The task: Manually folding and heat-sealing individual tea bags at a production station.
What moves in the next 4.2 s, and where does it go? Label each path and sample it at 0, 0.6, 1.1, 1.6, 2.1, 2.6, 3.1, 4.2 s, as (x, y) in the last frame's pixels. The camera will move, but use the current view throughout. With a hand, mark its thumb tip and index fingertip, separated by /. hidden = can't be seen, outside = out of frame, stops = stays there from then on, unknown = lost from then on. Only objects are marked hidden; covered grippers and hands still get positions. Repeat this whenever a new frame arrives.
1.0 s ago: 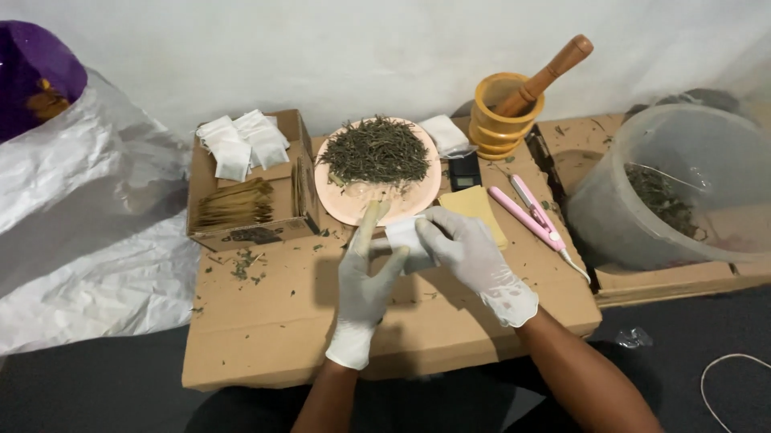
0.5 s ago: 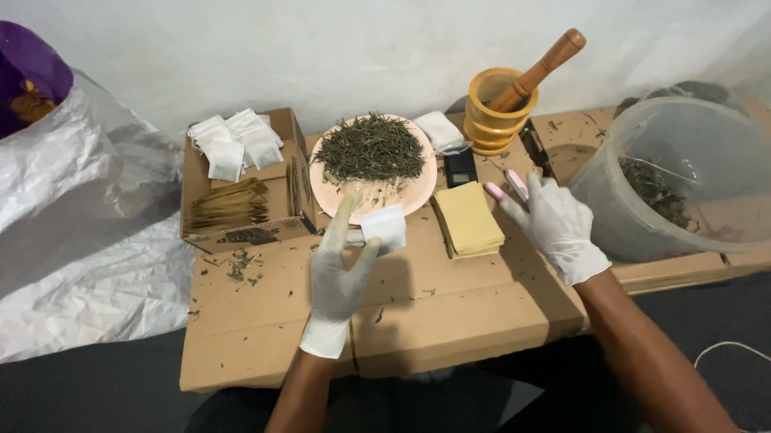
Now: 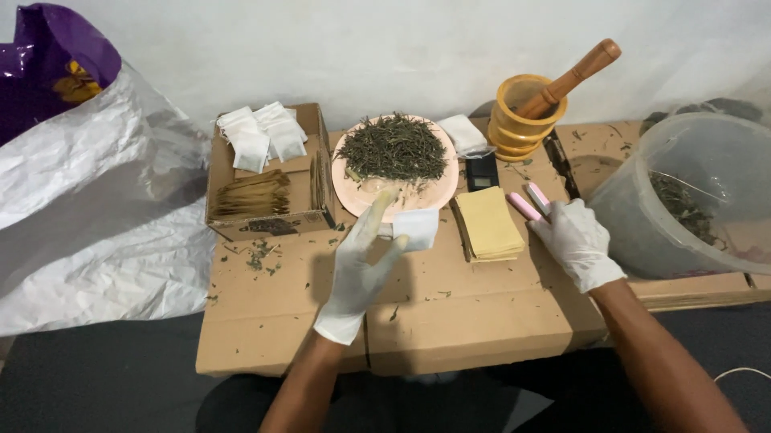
white tea bag: (414, 230) (448, 250) (457, 260) (457, 264) (455, 269) hidden hidden hidden
pink mini hair straightener: (538, 209) (523, 251) (486, 252) (479, 253) (477, 254) (471, 263) (464, 266) (434, 259)
left hand: (410, 237)/(391, 192) (435, 255)/(422, 215) (450, 264)/(443, 222) (445, 264)/(439, 222) (443, 266)/(432, 223) (443, 277)/(440, 235) (436, 275)/(449, 261) (411, 275)/(380, 197)
right hand: (528, 221)/(552, 221) (531, 274)/(516, 239) (487, 270)/(474, 237) (480, 270)/(466, 243) (474, 267)/(463, 246) (468, 276)/(457, 254) (465, 280)/(458, 261) (447, 277)/(436, 250)

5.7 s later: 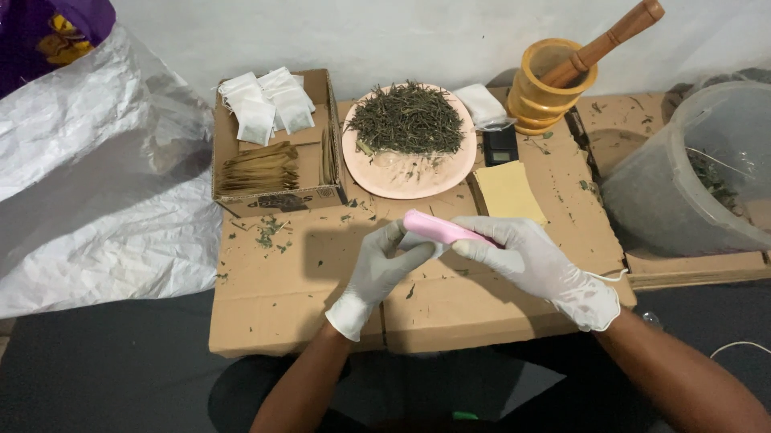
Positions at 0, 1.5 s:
left hand: (437, 249)/(433, 233) (427, 233)/(417, 230)
right hand: (452, 248)/(440, 224) (458, 227)/(444, 220)

